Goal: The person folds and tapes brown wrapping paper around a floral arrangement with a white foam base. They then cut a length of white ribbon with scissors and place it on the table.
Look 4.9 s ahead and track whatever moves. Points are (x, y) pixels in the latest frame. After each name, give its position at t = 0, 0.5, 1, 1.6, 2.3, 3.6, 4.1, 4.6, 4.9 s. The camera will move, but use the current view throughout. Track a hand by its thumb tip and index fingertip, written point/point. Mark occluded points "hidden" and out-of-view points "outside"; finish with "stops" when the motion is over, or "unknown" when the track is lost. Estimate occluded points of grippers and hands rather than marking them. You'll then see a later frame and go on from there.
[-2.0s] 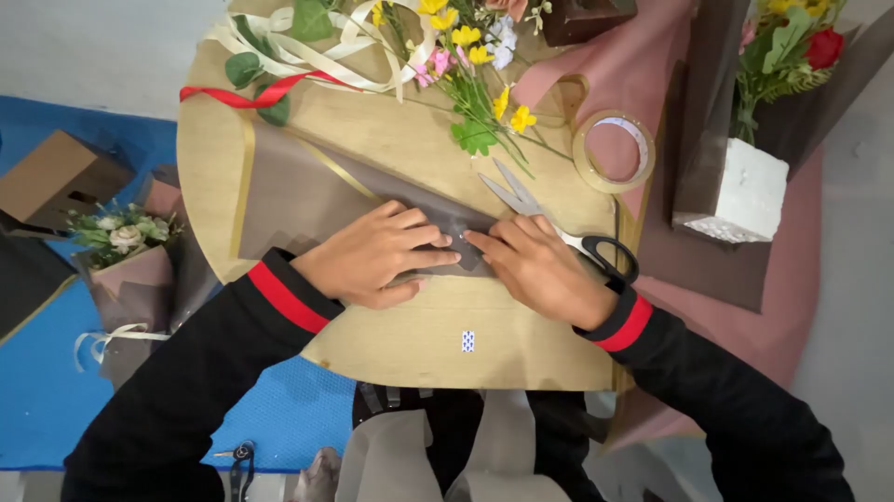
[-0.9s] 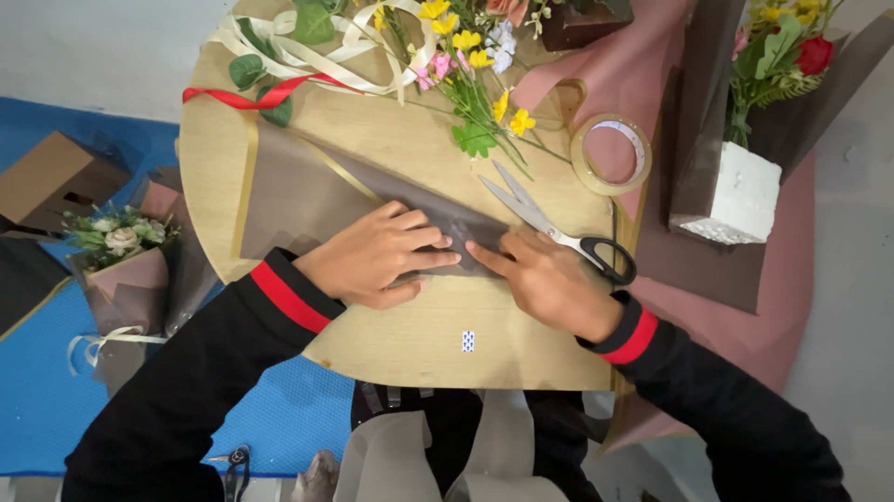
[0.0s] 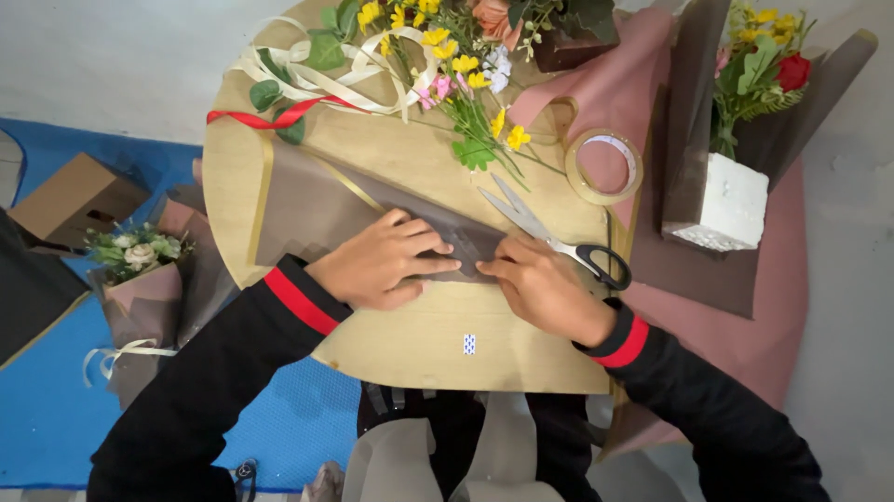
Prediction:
piece of clear tape: hidden hidden (432, 388) (435, 397) (461, 220) (429, 231) (431, 244) (420, 256) (423, 265)
left hand: (425, 283)/(453, 268) (431, 270)/(456, 258) (431, 270)/(457, 257) (429, 271)/(456, 259) (424, 275)/(445, 263) (389, 259)/(409, 240) stops
right hand: (502, 275)/(486, 275) (481, 419)/(468, 426) (437, 369)/(420, 410) (434, 412)/(422, 412) (469, 258)/(463, 208) (447, 241)/(438, 221) (443, 246)/(442, 244) (422, 259)/(442, 256) (427, 270)/(454, 267)

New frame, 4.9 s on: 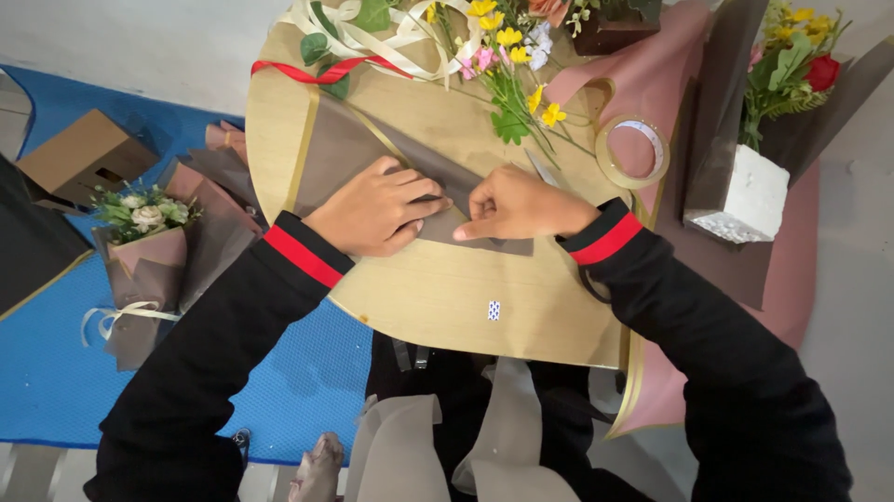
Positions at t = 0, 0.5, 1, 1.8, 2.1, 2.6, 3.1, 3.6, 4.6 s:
piece of clear tape: (458, 230) (472, 228) (466, 227) (468, 230) (470, 230) (477, 228) (480, 227) (490, 227) (490, 227)
right hand: (462, 236)/(487, 235) (485, 238)/(485, 236) (467, 231)/(482, 231) (461, 231)/(485, 226) (463, 240)/(486, 231) (481, 219)/(493, 225) (487, 223)/(516, 227) (499, 226)/(484, 221) (502, 237)/(474, 237)

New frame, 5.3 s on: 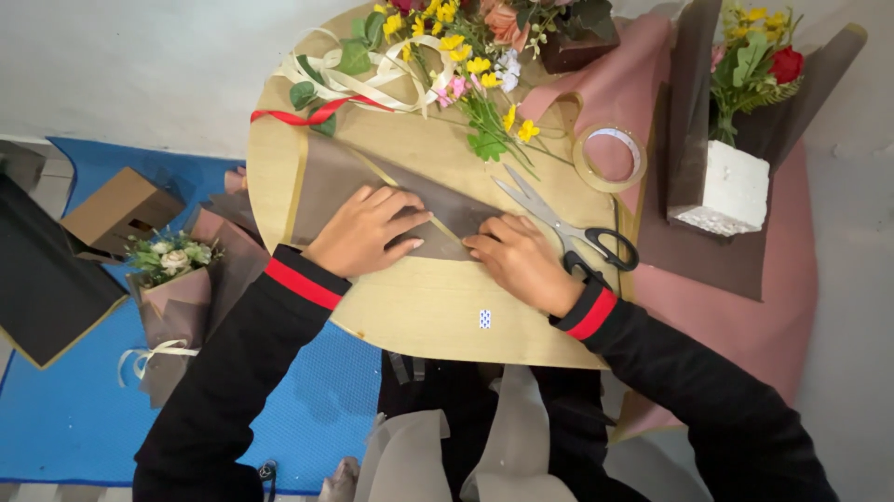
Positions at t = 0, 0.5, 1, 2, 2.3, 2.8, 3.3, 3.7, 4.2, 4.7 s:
folded brown wrapping paper with gold edge: (388, 195) (387, 197) (390, 202) (398, 198) (410, 217) (417, 224) stops
piece of clear tape: (463, 238) (463, 238) (463, 238) (463, 238) (462, 264) hidden hidden hidden hidden hidden
piece of clear tape: hidden hidden hidden (434, 376) (467, 301) (443, 235) (440, 226) (438, 219) (440, 227) (435, 232)
left hand: (418, 240)/(424, 220) (416, 243)/(387, 243) (417, 243)/(389, 244) (423, 239)/(397, 239) (425, 248)/(401, 239) (431, 221)/(433, 201) (420, 226)/(414, 208) (416, 212)/(408, 195) (417, 226)/(412, 209) (418, 226)/(410, 213)
right hand: (471, 248)/(468, 245) (474, 249)/(466, 245) (487, 259)/(474, 253) (443, 386)/(440, 397) (475, 309)/(470, 297) (458, 255)/(450, 239) (458, 233)/(454, 227) (455, 231)/(450, 195) (459, 236)/(458, 232) (450, 236)/(453, 235)

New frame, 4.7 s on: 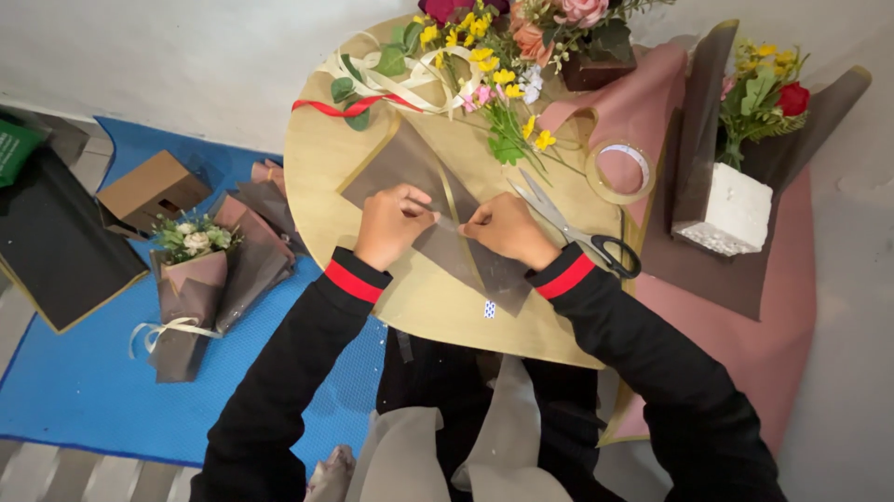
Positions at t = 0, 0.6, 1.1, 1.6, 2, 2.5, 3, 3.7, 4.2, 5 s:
left hand: (435, 215)/(428, 204) (438, 224)/(432, 210) (433, 223)/(428, 207) (432, 226)/(429, 209) (432, 226)/(429, 210) (432, 227)/(428, 209) (430, 227)/(426, 211) (431, 226)/(425, 211) (424, 217)/(408, 191) (423, 241)/(404, 190)
right hand: (463, 228)/(466, 228) (464, 234)/(470, 238) (459, 237)/(472, 241) (465, 240)/(474, 243) (465, 243)/(474, 244) (466, 241)/(481, 229) (464, 242)/(464, 244) (464, 243)/(459, 239) (463, 243)/(457, 237) (464, 244)/(437, 226)

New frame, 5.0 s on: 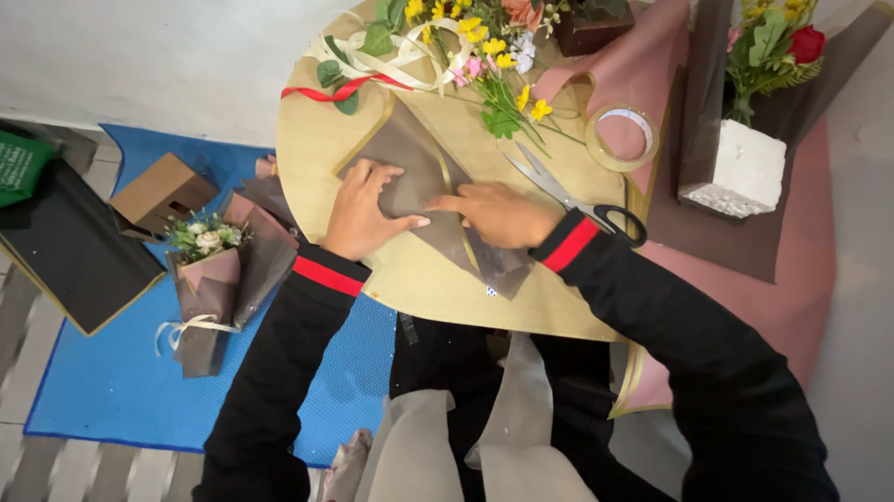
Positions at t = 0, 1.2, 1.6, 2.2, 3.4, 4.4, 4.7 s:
folded brown wrapping paper with gold edge: (430, 195) (441, 199) (734, 132) outside outside outside outside
flower arrangement with white foam base: (742, 130) (742, 130) (742, 130) (792, 130) (665, 200) (658, 200) (652, 198)
piece of clear tape: (439, 211) (450, 202) (735, 176) hidden hidden hidden hidden
left hand: (422, 224)/(399, 173) (419, 211)/(399, 170) (444, 115)/(439, 81) (785, 174)/(719, 153) (634, 305)/(566, 170) (591, 303)/(565, 189) (586, 306)/(565, 195)
right hand: (464, 224)/(435, 208) (463, 215)/(475, 185) (748, 182)/(776, 151) outside (727, 320)/(863, 199) (825, 301)/(844, 232) (891, 317)/(874, 225)

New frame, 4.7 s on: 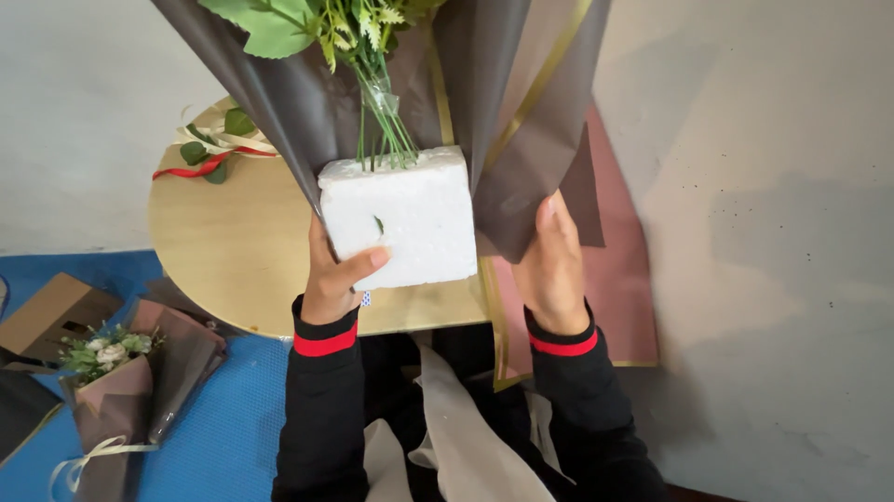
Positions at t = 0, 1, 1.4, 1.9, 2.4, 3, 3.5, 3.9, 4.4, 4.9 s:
folded brown wrapping paper with gold edge: (538, 119) (607, 102) (603, 102) (563, 100) (542, 116) (425, 79) (362, 87) (378, 85) (391, 96) (420, 96)
flower arrangement with white foam base: (391, 160) (450, 182) (443, 187) (435, 191) (419, 184) (306, 161) (259, 150) (276, 150) (287, 155) (309, 163)
left hand: (389, 259)/(347, 178) (438, 305)/(445, 237) (432, 317)/(448, 267) (428, 311)/(442, 275) (425, 299)/(417, 283) (334, 283)/(352, 232) (292, 274)/(311, 212) (291, 270)/(301, 210) (296, 275)/(300, 241) (330, 281)/(332, 229)
right hand: (548, 198)/(529, 147) (500, 246)/(553, 172) (490, 247)/(544, 180) (492, 248)/(530, 183) (571, 87)/(557, 69) (516, 137)/(514, 96) (410, 184)/(393, 163) (379, 204)/(388, 166) (391, 197)/(394, 151) (393, 205)/(412, 164)

